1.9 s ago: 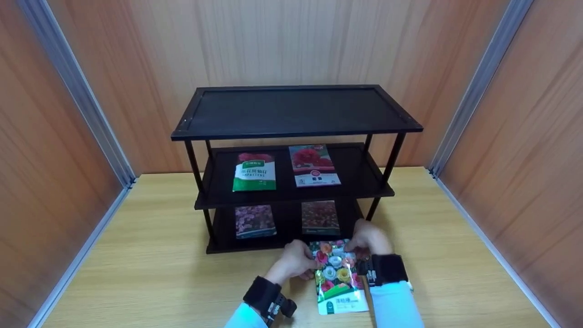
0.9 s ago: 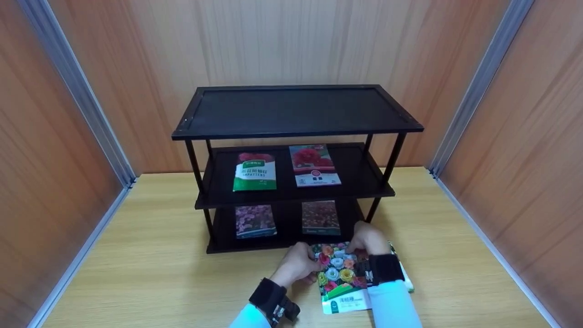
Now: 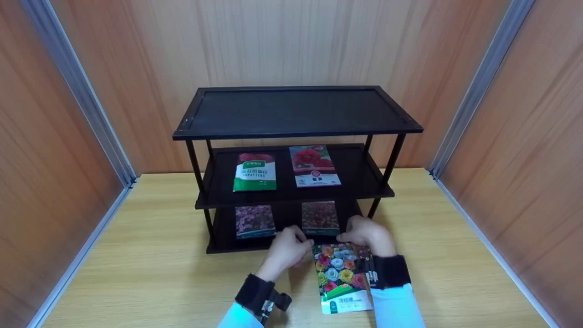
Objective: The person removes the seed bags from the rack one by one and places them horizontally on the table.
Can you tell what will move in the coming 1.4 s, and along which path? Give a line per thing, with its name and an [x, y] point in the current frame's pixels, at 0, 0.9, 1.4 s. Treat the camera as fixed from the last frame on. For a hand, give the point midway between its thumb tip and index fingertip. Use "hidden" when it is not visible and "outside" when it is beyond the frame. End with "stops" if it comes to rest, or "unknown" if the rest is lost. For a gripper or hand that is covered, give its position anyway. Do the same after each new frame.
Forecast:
left hand: [305, 243] [299, 218] [301, 176]
right hand: [339, 240] [329, 215] [325, 164]

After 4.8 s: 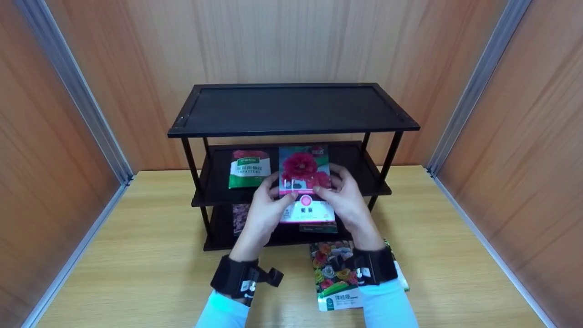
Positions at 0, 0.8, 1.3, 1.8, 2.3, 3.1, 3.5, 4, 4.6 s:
pink hollyhock seed packet: [305, 184] [298, 205] [295, 210] [293, 218] [290, 244] [287, 255] [288, 265] [291, 277] [291, 280]
left hand: [284, 181] [280, 198] [277, 199] [276, 207] [271, 233] [266, 241] [264, 251] [268, 261] [269, 263]
right hand: [317, 176] [312, 187] [307, 191] [310, 201] [307, 228] [301, 230] [302, 241] [303, 254] [304, 255]

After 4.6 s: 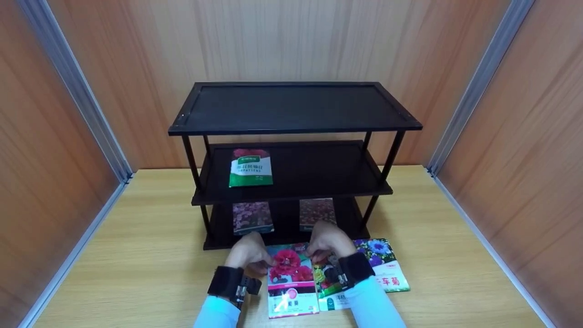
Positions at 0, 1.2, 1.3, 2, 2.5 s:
left hand: [269, 263] [269, 261] [270, 261] [272, 253] [278, 231]
right hand: [304, 255] [316, 250] [317, 252] [314, 249] [300, 229]

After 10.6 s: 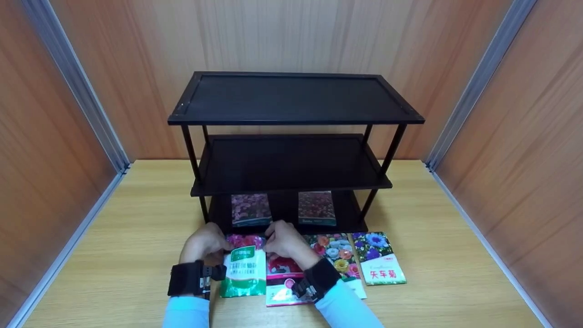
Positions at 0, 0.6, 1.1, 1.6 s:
left hand: [226, 249] [227, 249] [227, 248] [225, 236]
right hand: [261, 243] [261, 246] [261, 243] [269, 226]

